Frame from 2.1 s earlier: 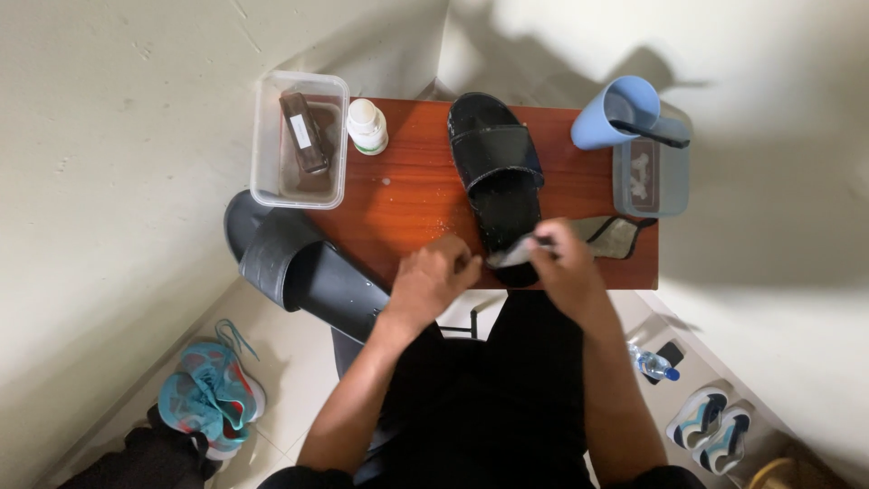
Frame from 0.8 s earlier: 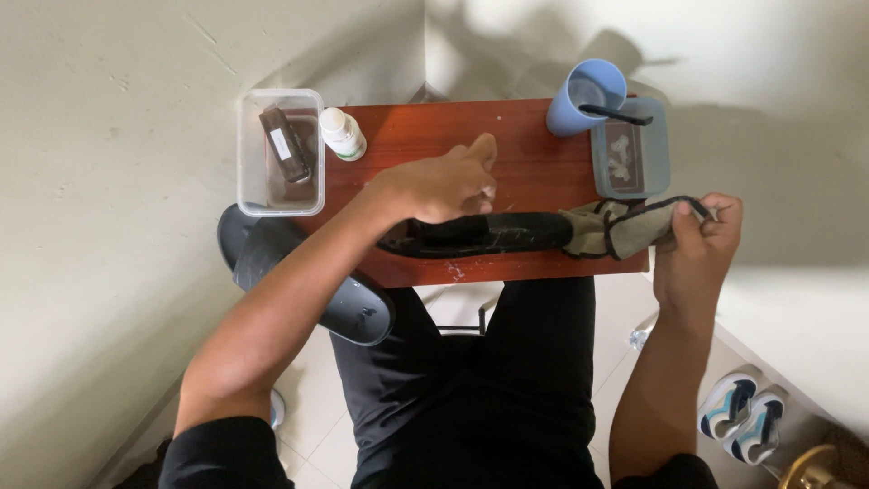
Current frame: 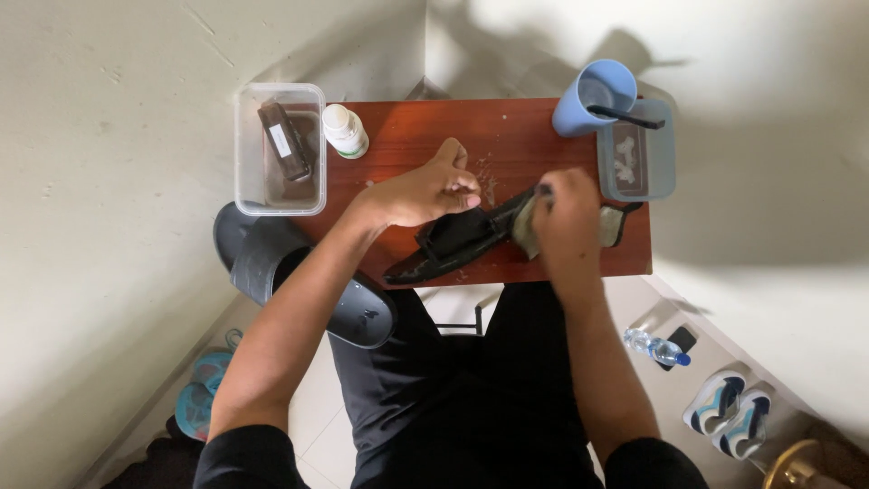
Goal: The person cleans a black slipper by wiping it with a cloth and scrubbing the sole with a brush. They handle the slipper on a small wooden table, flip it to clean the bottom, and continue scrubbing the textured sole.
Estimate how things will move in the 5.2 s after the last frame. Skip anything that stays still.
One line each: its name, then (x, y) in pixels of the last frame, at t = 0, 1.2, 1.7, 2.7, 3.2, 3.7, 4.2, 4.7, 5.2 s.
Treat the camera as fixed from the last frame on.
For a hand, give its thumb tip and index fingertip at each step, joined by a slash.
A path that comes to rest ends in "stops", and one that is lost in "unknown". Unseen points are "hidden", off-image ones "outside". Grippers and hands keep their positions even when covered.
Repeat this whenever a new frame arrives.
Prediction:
black slide slipper: (462, 239) (465, 201) (468, 189) (463, 181) (463, 181) (468, 183) (487, 218) (502, 220) (485, 215)
gray-green cloth with black trim: (577, 224) (536, 232) (570, 221) (520, 181) (494, 205) (517, 224) (565, 186) stops
left hand: (480, 199)/(475, 205) (427, 247)/(423, 222) (415, 224)/(420, 202) (412, 232)/(422, 217) (418, 235)/(426, 220) (420, 254)/(433, 230) (480, 293)/(486, 299) (474, 237)/(452, 204) (471, 228)/(443, 194)
right hand: (541, 192)/(544, 187) (472, 257)/(470, 261) (625, 202)/(634, 203) (510, 190)/(534, 161) (477, 216)/(498, 190) (507, 248)/(529, 224) (538, 247)/(542, 228) (528, 247)/(540, 220) (474, 261)/(520, 213)

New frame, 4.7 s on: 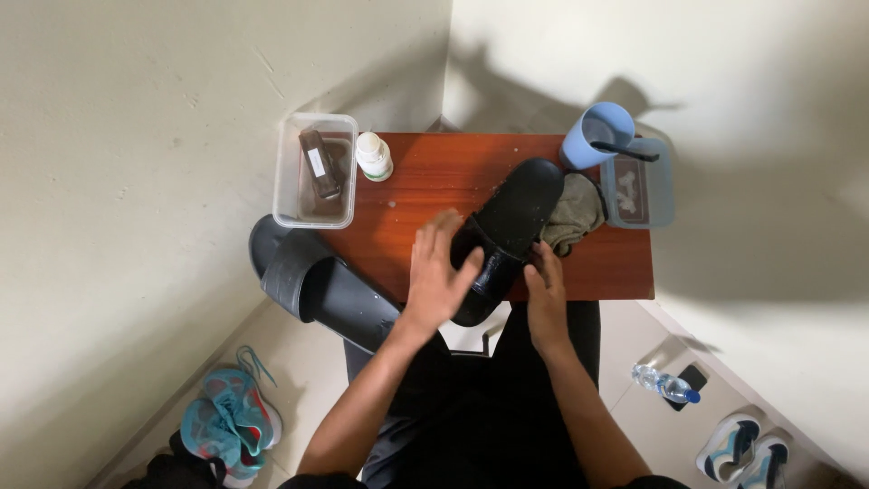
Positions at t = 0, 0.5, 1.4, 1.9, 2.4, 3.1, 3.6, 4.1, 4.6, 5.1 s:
black slide slipper: (508, 238) (493, 232) (431, 267) (355, 313) (335, 351) (370, 345) (320, 360) (285, 399) (265, 370) (259, 360)
black slide slipper: (326, 285) (326, 285) (326, 285) (320, 281) (315, 276) (400, 247) (405, 231) stops
left hand: (481, 249)/(463, 221) (479, 242)/(455, 212) (382, 284)/(360, 254) (298, 350)/(276, 328) (279, 392)/(259, 377) (320, 392)/(302, 379) (303, 425)/(283, 428) (291, 435)/(279, 456) (279, 444)/(252, 488) (292, 402)/(247, 424)
right hand: (531, 264)/(543, 242) (481, 273)/(524, 232) (448, 339)/(470, 249) (433, 305)/(418, 278) (358, 348)/(340, 328) (465, 297)/(446, 266) (385, 352)/(393, 293) (303, 431)/(292, 346) (258, 376)/(237, 329) (251, 370)/(229, 334)

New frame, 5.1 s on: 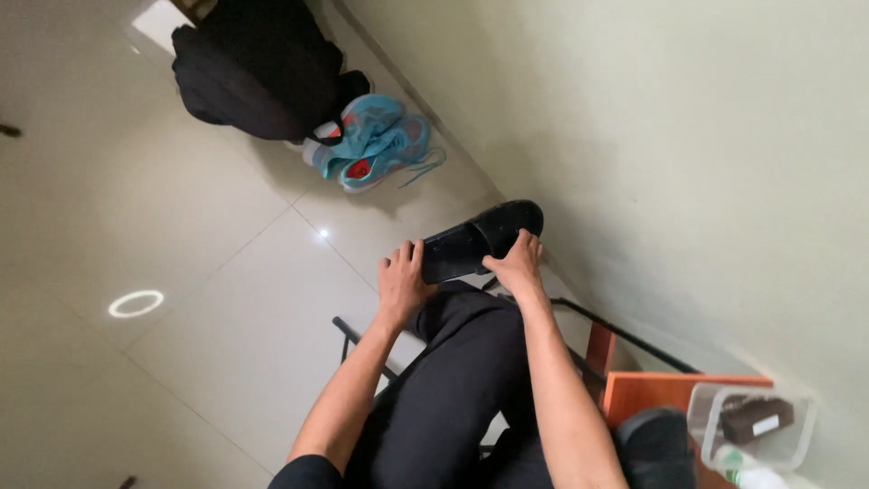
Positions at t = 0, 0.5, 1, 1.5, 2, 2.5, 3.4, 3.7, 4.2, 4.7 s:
black slide slipper: (474, 242) (449, 228) (439, 217) stops
black slide slipper: (657, 455) (657, 455) (657, 455) (657, 455) (657, 455) (657, 455) (620, 473) (621, 482) outside outside
left hand: (435, 290)/(419, 241) (419, 261)/(407, 233) (424, 252)/(405, 218) (453, 238)/(443, 229) (523, 270)/(518, 250) (620, 452)/(630, 414) outside/(651, 473) outside outside outside
right hand: (485, 260)/(520, 231) (452, 231)/(479, 209) (439, 215)/(465, 196) (449, 220)/(463, 215) (520, 269)/(532, 246) (597, 451)/(648, 436) outside outside outside outside

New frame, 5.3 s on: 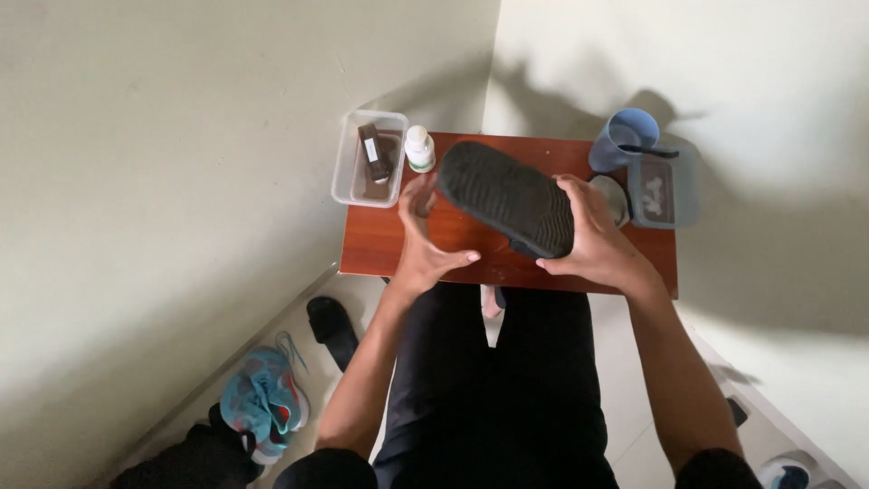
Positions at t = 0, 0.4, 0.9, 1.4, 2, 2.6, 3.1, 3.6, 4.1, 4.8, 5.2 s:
black slide slipper: (506, 200) (497, 227) (507, 226) (495, 231) (495, 231) (517, 226) (504, 215) (520, 204) (528, 205) (510, 205) (498, 209)
dark scrub brush with white label: (373, 152) (373, 152) (373, 152) (368, 159) (354, 148) (566, 196) (428, 257) (541, 189) (517, 205) (569, 223) (679, 226)
left hand: (486, 259)/(420, 183) (456, 279)/(422, 217) (469, 286)/(439, 226) (386, 219)/(374, 197) (393, 215)/(372, 198) (465, 286)/(440, 225) (452, 273)/(416, 230) (473, 289)/(441, 224) (485, 263)/(467, 212) (497, 267)/(470, 212) (627, 234)/(643, 217)
right hand: (538, 268)/(556, 178) (530, 259)/(499, 200) (485, 250)/(473, 200) (381, 162)/(357, 154) (356, 163)/(357, 146) (555, 204)/(576, 176) (427, 270)/(428, 240) (530, 199)/(547, 168) (511, 215)/(526, 185) (560, 227)/(578, 215) (672, 224)/(686, 225)

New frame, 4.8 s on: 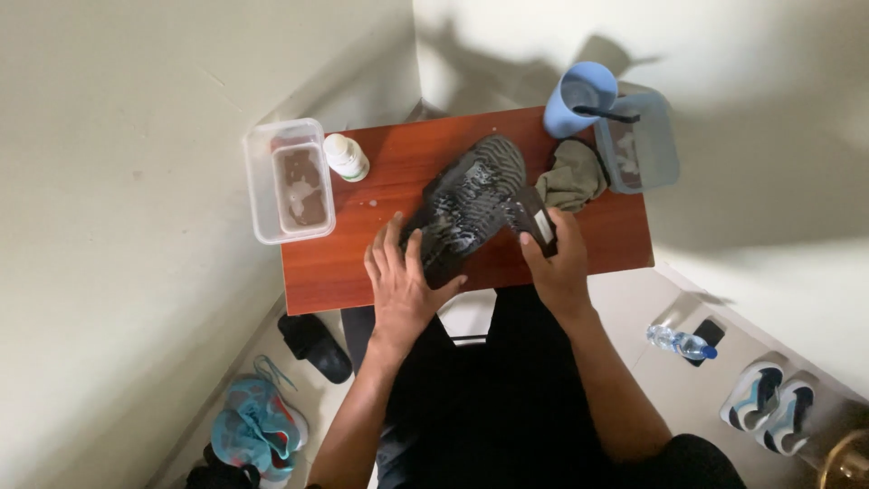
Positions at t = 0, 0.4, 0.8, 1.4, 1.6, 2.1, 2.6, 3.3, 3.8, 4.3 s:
black slide slipper: (464, 209) (452, 217) (452, 217) (452, 217) (452, 217) (452, 217) (452, 217) (452, 217) (468, 210) (455, 229)
dark scrub brush with white label: (532, 220) (659, 199) (686, 181) (684, 177) (680, 178) (677, 173) (648, 134) (662, 137) (596, 221) (513, 254)
blue rectangular plastic container: (637, 144) (637, 144) (627, 149) (625, 157) stops
left hand: (463, 282)/(419, 232) (597, 219)/(612, 200) (603, 201)/(619, 198) (621, 154)/(615, 124) (614, 134)/(604, 56) (581, 137)/(598, 57) (618, 180)/(601, 139) (604, 219)/(608, 193) (448, 281)/(429, 223) (493, 292)/(440, 260)
right hand: (523, 230)/(541, 210) (645, 205)/(658, 200) (675, 187)/(685, 185) (669, 186)/(677, 182) (665, 190)/(675, 181) (658, 187)/(666, 180) (638, 151)/(648, 140) (658, 147)/(661, 136) (609, 224)/(597, 212) (525, 243)/(523, 237)

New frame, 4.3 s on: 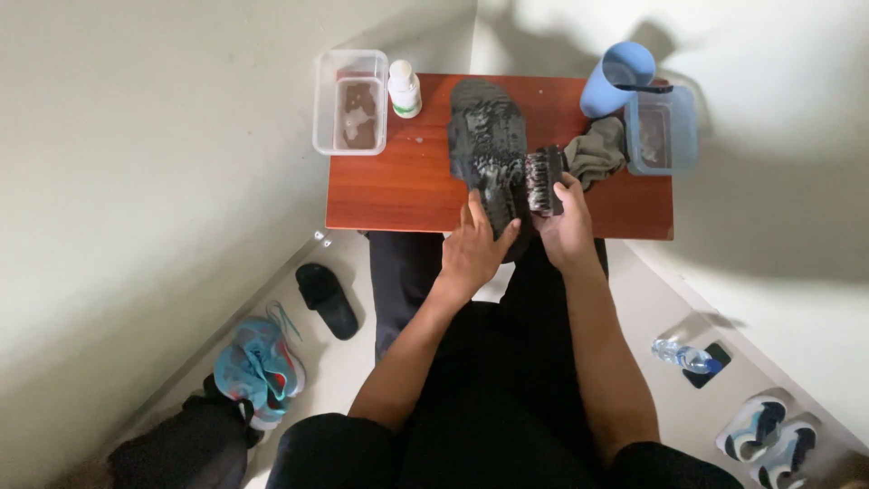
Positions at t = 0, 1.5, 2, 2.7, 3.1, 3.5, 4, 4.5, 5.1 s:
black slide slipper: (493, 166) (457, 195) (455, 194) (453, 193) (451, 194) stops
dark scrub brush with white label: (546, 182) (543, 160) (533, 151) (532, 155) (523, 161) (532, 197) (528, 178) (522, 160) (520, 162)
left hand: (519, 223)/(474, 193) (500, 219)/(502, 163) (504, 218)/(503, 167) (505, 218)/(502, 166) (514, 213)/(501, 166) (507, 194)/(500, 166) (499, 204)/(498, 169) (497, 213)/(492, 170) (491, 220)/(492, 170)
right hand: (557, 180)/(555, 176) (547, 168)/(557, 143) (532, 163)/(541, 131) (533, 167)/(541, 136) (522, 176)/(533, 142) (528, 213)/(540, 179) (526, 195)/(538, 159) (522, 171)/(531, 137) (516, 178)/(527, 145)

